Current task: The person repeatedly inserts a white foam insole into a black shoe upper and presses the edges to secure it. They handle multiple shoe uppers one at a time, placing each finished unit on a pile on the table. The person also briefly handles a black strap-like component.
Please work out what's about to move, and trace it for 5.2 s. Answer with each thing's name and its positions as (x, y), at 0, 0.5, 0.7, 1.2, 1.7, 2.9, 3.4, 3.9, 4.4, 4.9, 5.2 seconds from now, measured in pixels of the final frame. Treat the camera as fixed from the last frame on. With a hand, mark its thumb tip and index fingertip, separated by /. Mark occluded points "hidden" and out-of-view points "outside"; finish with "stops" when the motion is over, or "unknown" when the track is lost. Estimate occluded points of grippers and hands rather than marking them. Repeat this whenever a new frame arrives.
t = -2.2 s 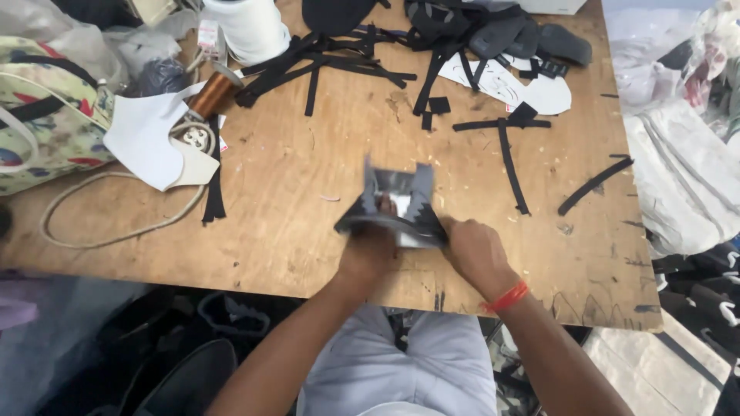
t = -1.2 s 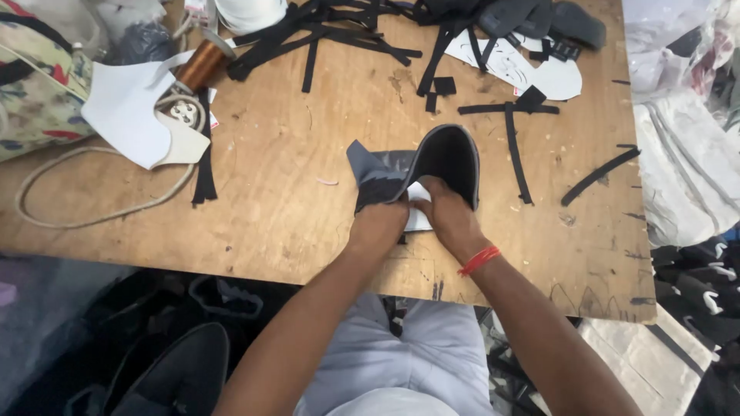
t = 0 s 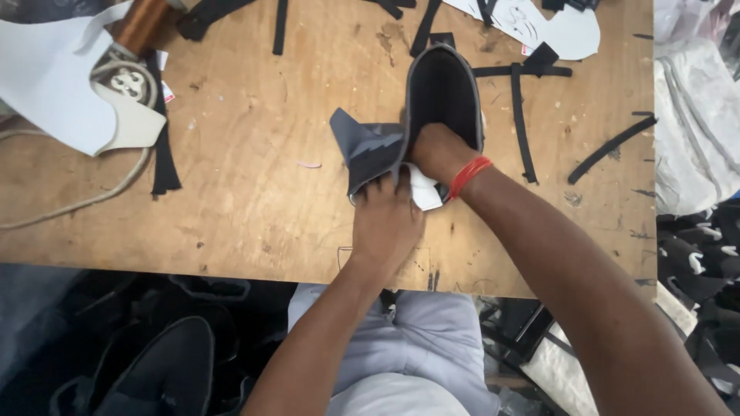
black and grey shoe upper: (414, 133) (410, 148) (429, 169) (414, 180) (422, 178) (385, 165) (394, 149) (410, 196) (416, 178) (415, 175) (417, 188)
left hand: (417, 204)/(402, 169) (418, 206)/(409, 179) (420, 203)/(419, 173) (423, 203)/(431, 178) (418, 209)/(413, 195) (382, 212)/(389, 177) (384, 193)/(392, 170) (391, 221)/(399, 187) (384, 246)/(386, 235) (390, 234)/(409, 210) (429, 256)/(427, 250)
right hand: (407, 154)/(407, 141) (416, 190)/(419, 184) (419, 196)/(419, 195) (418, 198)/(408, 173) (412, 205)/(414, 202) (413, 214)/(399, 184) (416, 209)/(407, 181) (411, 230)/(400, 192) (418, 210)/(415, 191) (429, 199)/(416, 183) (368, 212)/(379, 174)

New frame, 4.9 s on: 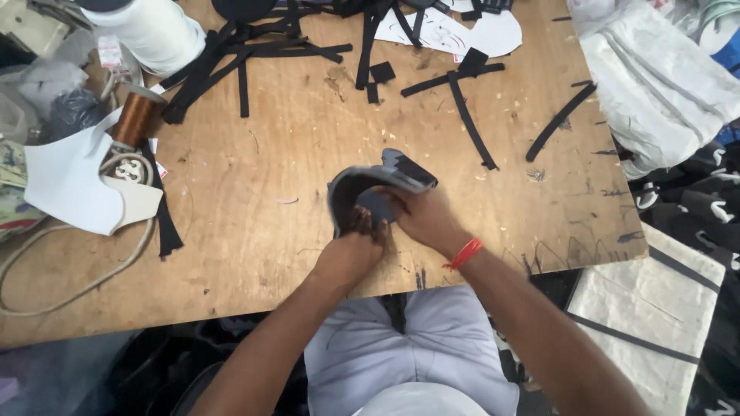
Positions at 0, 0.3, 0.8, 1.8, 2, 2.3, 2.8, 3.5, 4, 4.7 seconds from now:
black and grey shoe upper: (376, 185) (379, 195) (307, 203) (331, 202) (329, 199) (326, 192) (346, 216) (347, 212) (320, 219) (401, 219)
left hand: (366, 242)/(379, 217) (401, 254)/(401, 249) (324, 211)/(325, 197) (362, 208)/(351, 181) (354, 200)/(349, 181) (349, 188)/(351, 181) (342, 232)/(344, 205) (354, 240)/(352, 215) (366, 257)/(366, 229) (370, 241)/(372, 203)
right hand: (392, 203)/(379, 191) (344, 227)/(344, 191) (346, 214)/(344, 202) (378, 207)/(374, 199) (375, 205)/(372, 196) (368, 218)/(365, 209) (357, 257)/(362, 219) (373, 227)/(366, 216) (349, 219)/(333, 190) (356, 299)/(352, 290)

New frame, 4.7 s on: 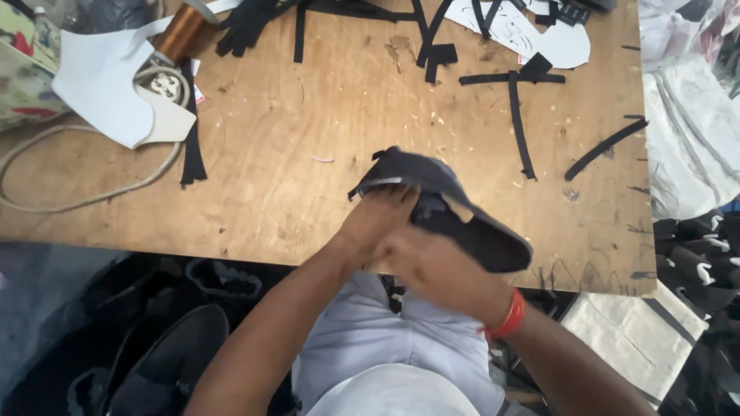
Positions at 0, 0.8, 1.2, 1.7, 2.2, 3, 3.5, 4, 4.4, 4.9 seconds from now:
black and grey shoe upper: (437, 206) (424, 190) (434, 186) (428, 175) (426, 178) (426, 184) (426, 178) (420, 197) (307, 321) hidden
left hand: (401, 221)/(412, 184) (400, 215)/(396, 188) (393, 200)/(399, 171) (389, 207)/(397, 190) (396, 205)/(397, 193) (414, 245)/(402, 199) (425, 260)/(408, 200) (417, 286)/(412, 263) (317, 259)/(325, 249) outside
right hand: (390, 272)/(386, 263) (417, 201)/(411, 189) (416, 203)/(412, 177) (416, 178)/(416, 164) (419, 180)/(417, 161) (429, 194)/(420, 169) (430, 213)/(412, 197) (394, 227)/(383, 220) (427, 266)/(407, 248) (441, 240)/(443, 235)

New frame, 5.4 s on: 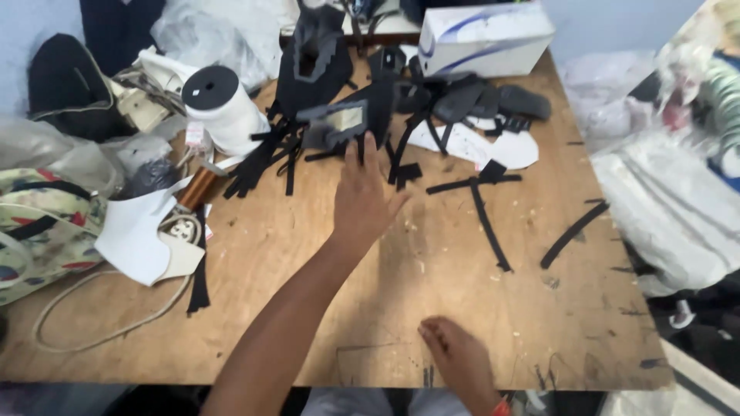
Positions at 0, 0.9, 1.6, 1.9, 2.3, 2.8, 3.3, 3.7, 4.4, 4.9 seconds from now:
black and grey shoe upper: (349, 119) (421, 357) (378, 288) (341, 288) (369, 275) (385, 277) (367, 265) (391, 253) (385, 297) (400, 278)
left hand: (409, 194)/(371, 134) outside/(400, 366) (321, 304)/(344, 313) (379, 322)/(376, 285) (372, 316)/(370, 306) (382, 318)/(376, 319) (395, 314)/(383, 285) (396, 307)/(381, 281) (395, 307)/(396, 284) (395, 322)/(393, 317)
right hand: (423, 332)/(427, 326) (444, 353)/(433, 313) (399, 298)/(404, 291) (393, 340)/(403, 360) (390, 289)/(376, 274) (393, 290)/(398, 284) (380, 289)/(385, 285) (387, 264)/(388, 258) (394, 302)/(386, 278) (399, 312)/(395, 290)

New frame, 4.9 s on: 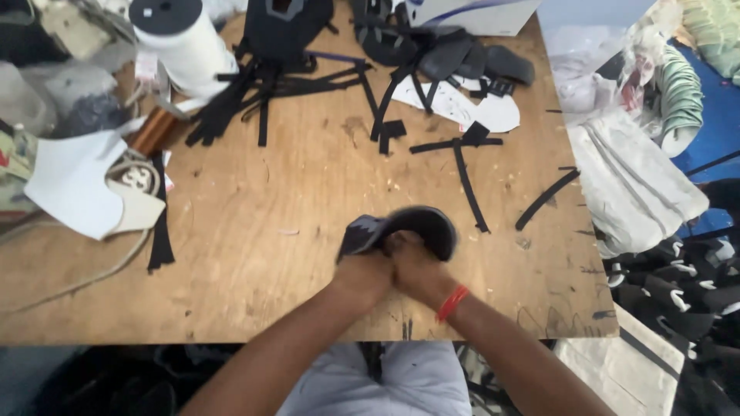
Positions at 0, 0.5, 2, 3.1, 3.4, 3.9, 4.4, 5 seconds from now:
black and grey shoe upper: (395, 231) (367, 228) (390, 247) (322, 252) (335, 255) (344, 245) (347, 238) (351, 239)
left hand: (388, 274)/(384, 269) (357, 274)/(358, 261) (369, 297)/(373, 280) (335, 266)/(335, 238) (333, 272)/(347, 242) (353, 253)/(359, 232) (366, 232)/(367, 230) (361, 237)/(362, 233)
right hand: (391, 265)/(388, 243) (390, 275)/(389, 252) (401, 246)/(390, 241) (353, 256)/(352, 248) (363, 270)/(359, 245) (387, 259)/(376, 246) (382, 263)/(375, 253) (380, 265)/(374, 255)

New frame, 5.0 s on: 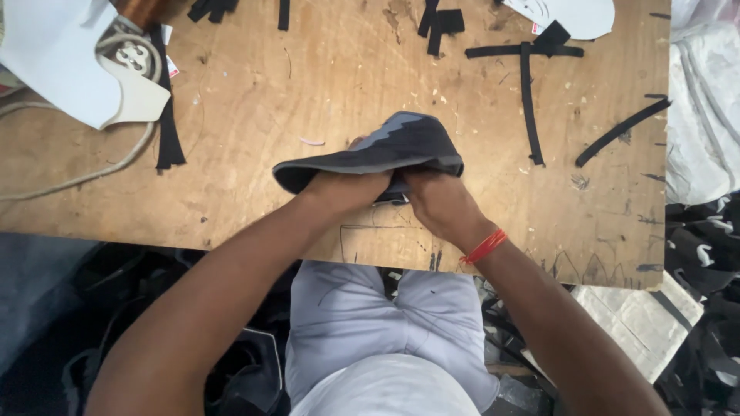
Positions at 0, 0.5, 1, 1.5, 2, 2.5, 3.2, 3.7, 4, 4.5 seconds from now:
black and grey shoe upper: (379, 156) (381, 182) (383, 178) (368, 180) (385, 159) (433, 162) (441, 162) (445, 164) (442, 161) (428, 159)
left hand: (392, 155)/(392, 149) (369, 206)/(384, 176) (374, 215)/(381, 187) (392, 231)/(399, 202) (412, 187)/(383, 152) (398, 176)/(404, 155) (396, 166)/(405, 148) (403, 170)/(413, 127) (399, 177)/(392, 171) (375, 192)/(378, 180)
right hand: (409, 191)/(404, 178) (387, 244)/(394, 196) (393, 204)/(387, 185) (416, 191)/(411, 149) (414, 191)/(404, 203) (423, 200)/(409, 177) (437, 179)/(423, 166) (446, 190)/(426, 156) (423, 179)/(427, 143) (421, 172)/(409, 147)

